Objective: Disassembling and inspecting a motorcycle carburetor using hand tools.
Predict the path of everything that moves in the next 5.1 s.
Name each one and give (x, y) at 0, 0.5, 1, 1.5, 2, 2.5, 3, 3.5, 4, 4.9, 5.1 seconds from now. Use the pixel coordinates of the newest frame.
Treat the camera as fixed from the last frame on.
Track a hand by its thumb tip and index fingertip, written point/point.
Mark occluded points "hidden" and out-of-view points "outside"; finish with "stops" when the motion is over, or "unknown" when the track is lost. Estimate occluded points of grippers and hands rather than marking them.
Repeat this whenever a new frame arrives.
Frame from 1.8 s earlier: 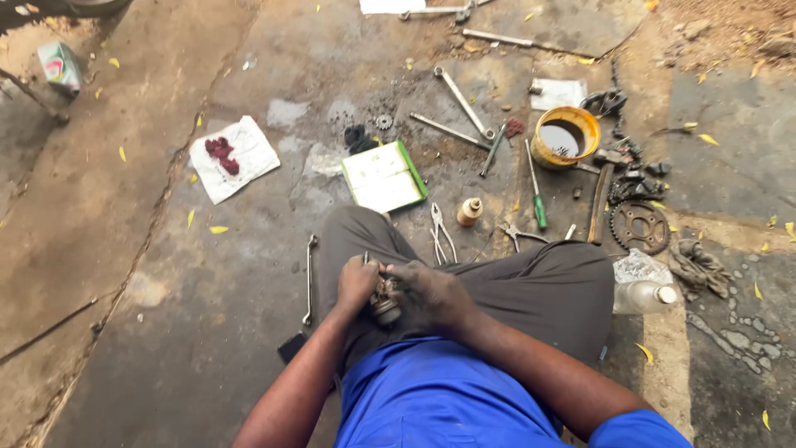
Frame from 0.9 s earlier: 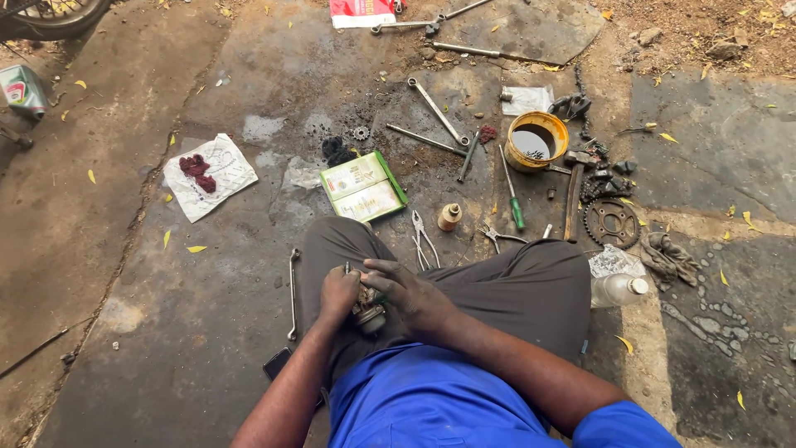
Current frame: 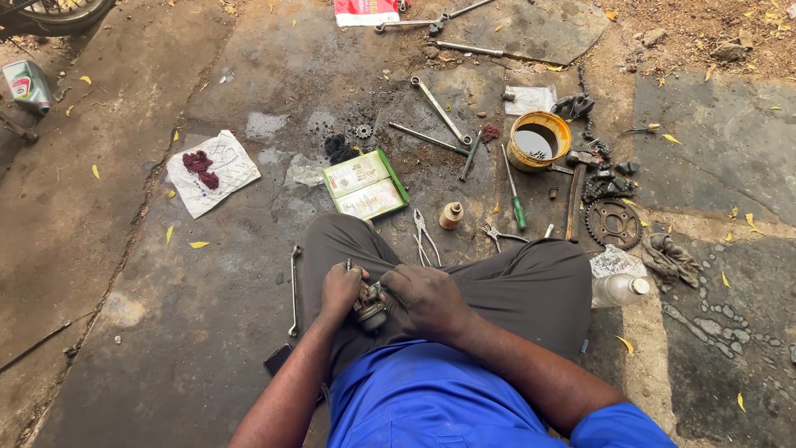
metal motorcycle carburetor: (369, 306) (368, 304) (371, 307) (370, 307) (368, 312) (373, 313) (381, 323) (379, 323) stops
left hand: (356, 271)/(363, 277) (355, 270)/(363, 275) (358, 271)/(365, 277) (356, 272)/(365, 278) (357, 274)/(361, 278) (356, 281)/(361, 285) (365, 290)/(361, 294) (363, 290)/(360, 295) (361, 294)/(365, 303) stops
right hand: (382, 297)/(388, 283) (381, 299)/(385, 281) (385, 300)/(385, 282) (384, 302)/(375, 274) (377, 337)/(366, 294) (378, 300)/(370, 270) (381, 297)/(383, 277) (387, 299)/(385, 286) (382, 293)/(404, 280) (379, 305)/(388, 286) (375, 305)/(379, 293)

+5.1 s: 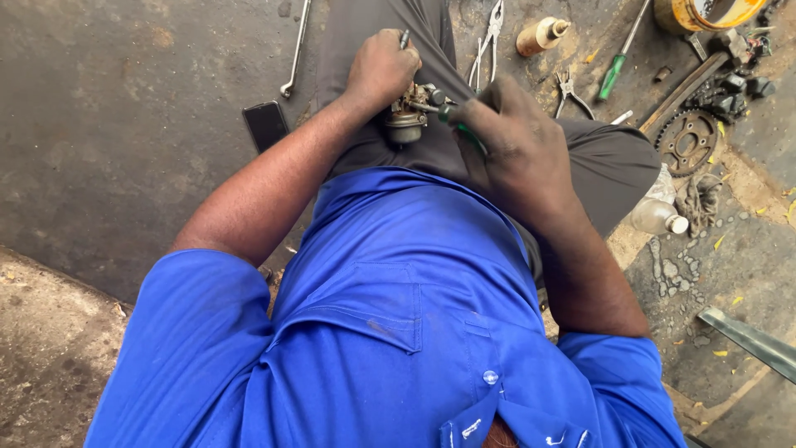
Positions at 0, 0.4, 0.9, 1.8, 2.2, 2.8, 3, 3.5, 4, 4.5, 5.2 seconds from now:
right hand: (448, 131)/(464, 118) (430, 142)/(472, 92) (444, 131)/(449, 115) (445, 121)/(468, 82) (448, 136)/(465, 82) (446, 133)/(460, 80) (449, 134)/(482, 76) (455, 138)/(463, 78) (454, 128)/(479, 84) (440, 135)/(461, 83) (436, 134)/(482, 82)

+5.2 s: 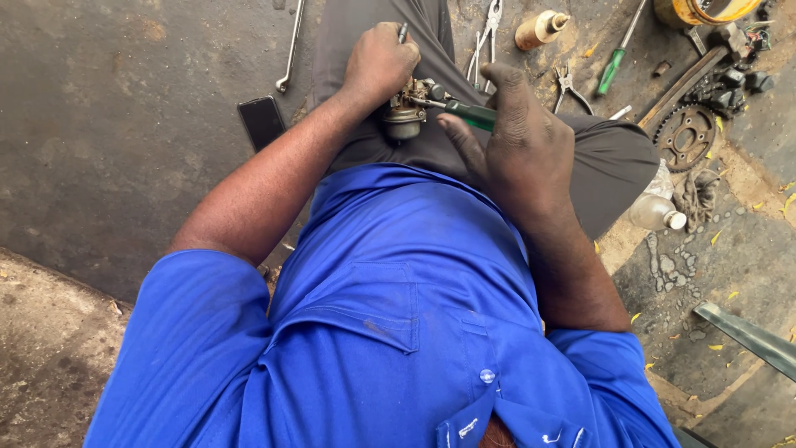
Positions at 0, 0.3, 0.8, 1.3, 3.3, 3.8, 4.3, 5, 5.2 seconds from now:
metal motorcycle carburetor: (404, 107) (408, 108) (395, 88) (383, 62) outside (654, 85) (754, 157) (710, 143) (674, 135)
screwdriver with thick dark green handle: (465, 112) (476, 120) (486, 141) (591, 133) hidden hidden outside outside outside
left hand: (404, 44)/(404, 52) (415, 52)/(409, 54) (402, 53)/(397, 45) (385, 10)/(376, 16) outside outside outside/(776, 71) outside/(780, 113) (736, 112)/(744, 101)
right hand: (440, 123)/(489, 68) (463, 124)/(496, 105) (470, 150)/(492, 131) (591, 102)/(586, 113) unknown

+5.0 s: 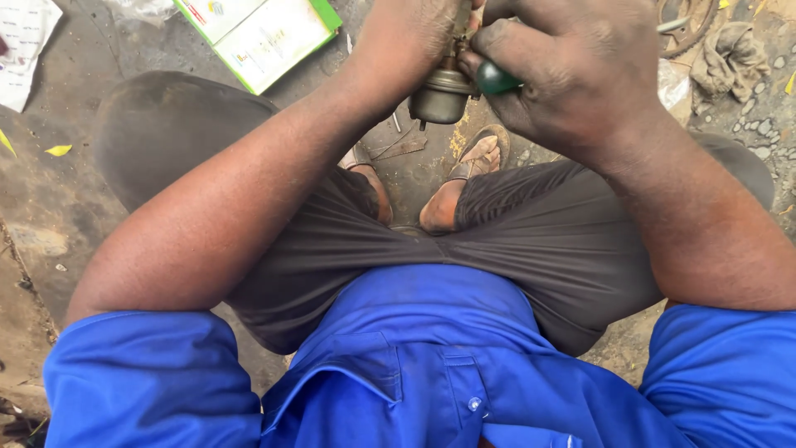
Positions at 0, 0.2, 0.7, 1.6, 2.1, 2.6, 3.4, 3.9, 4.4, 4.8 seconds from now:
metal motorcycle carburetor: (445, 75) (442, 77) (426, 77) (423, 68) (411, 68) (404, 62) (415, 46) (418, 42) (417, 80) (422, 85)
screwdriver with thick dark green handle: (494, 76) (490, 68) (465, 70) (463, 61) (457, 58) (446, 63) (463, 53) (472, 57) (560, 0) (539, 21)
left hand: outside/(468, 9) (461, 25)/(458, 13) outside outside/(435, 6) outside outside/(410, 9) outside outside outside/(466, 15) (471, 5)/outside
right hand: (475, 65)/(503, 59) (498, 69)/(495, 63) (477, 76)/(482, 41) (463, 64)/(466, 35) (454, 72)/(461, 38) (444, 70)/(453, 37) (443, 45)/(448, 26) (441, 47)/(451, 27) outside (476, 24)/outside

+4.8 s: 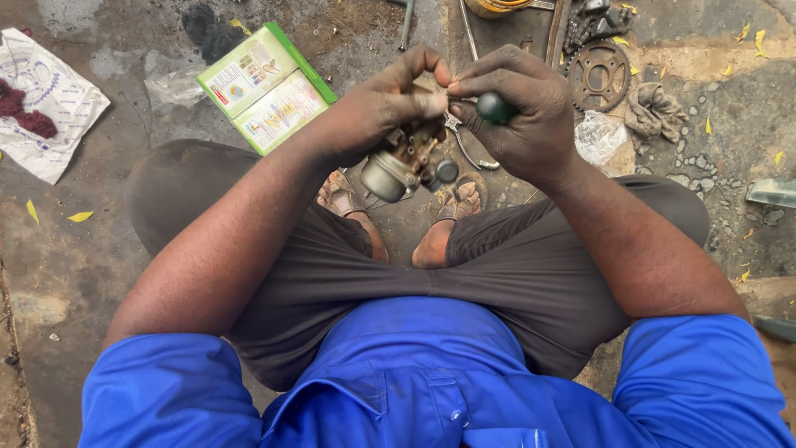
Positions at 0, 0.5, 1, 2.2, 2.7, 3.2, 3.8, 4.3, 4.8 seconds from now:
metal motorcycle carburetor: (408, 157) (401, 157) (403, 154) (400, 161) (416, 199) (429, 219) (493, 231) (502, 233) (473, 178)
screwdriver with thick dark green handle: (494, 108) (491, 98) (500, 93) (494, 95) (512, 149) (518, 150) (512, 135) (516, 135) (504, 150)
left hand: (442, 98)/(446, 89) (443, 101)/(442, 105) (440, 88)/(442, 104) (442, 90)/(446, 113) (464, 133)/(466, 149) (439, 116)/(493, 160) (473, 130)/(517, 183) (475, 133)/(524, 181) (434, 100)/(480, 142)
right hand: (446, 111)/(455, 93) (446, 109)/(452, 93) (454, 104)/(463, 88) (447, 103)/(457, 90) (462, 135)/(470, 115) (464, 138)/(484, 124) (482, 135)/(495, 133) (492, 138)/(498, 133) (475, 165)/(479, 152)

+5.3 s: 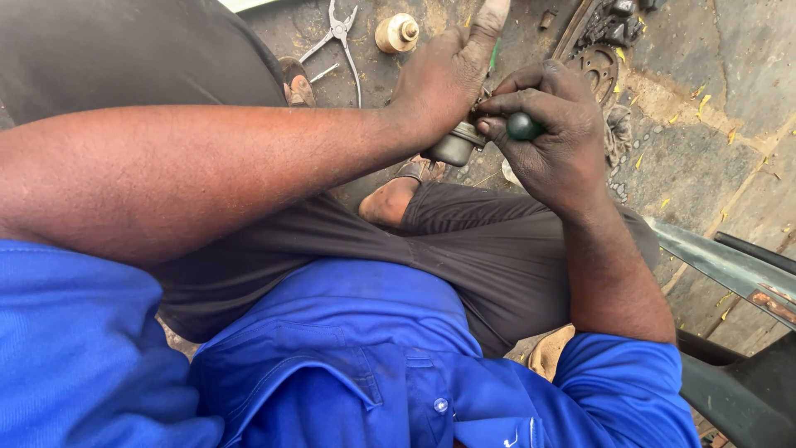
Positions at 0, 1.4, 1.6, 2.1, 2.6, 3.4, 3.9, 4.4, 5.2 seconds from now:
metal motorcycle carburetor: (459, 127) (464, 123) (464, 123) (468, 121) (469, 119) (478, 106) stops
screwdriver with thick dark green handle: (520, 126) (522, 128) (516, 125) (518, 130) (514, 131) (585, 108) (649, 139) (646, 131) (648, 129)
left hand: (498, 16)/(476, 82) (530, 26)/(488, 51) (529, 30)/(488, 43) (533, 10)/(497, 45) (543, 10)/(499, 47) outside/(502, 36) (544, 20)/(504, 63) (545, 29)/(495, 71) (544, 25)/(491, 76)
right hand: (476, 128)/(487, 112) (489, 113)/(500, 109) (485, 108)/(501, 104) (492, 104)/(508, 107) (491, 106)/(506, 104) (552, 102)/(564, 89) (685, 168)/(748, 125) (659, 151)/(736, 110) (659, 145)/(742, 107)

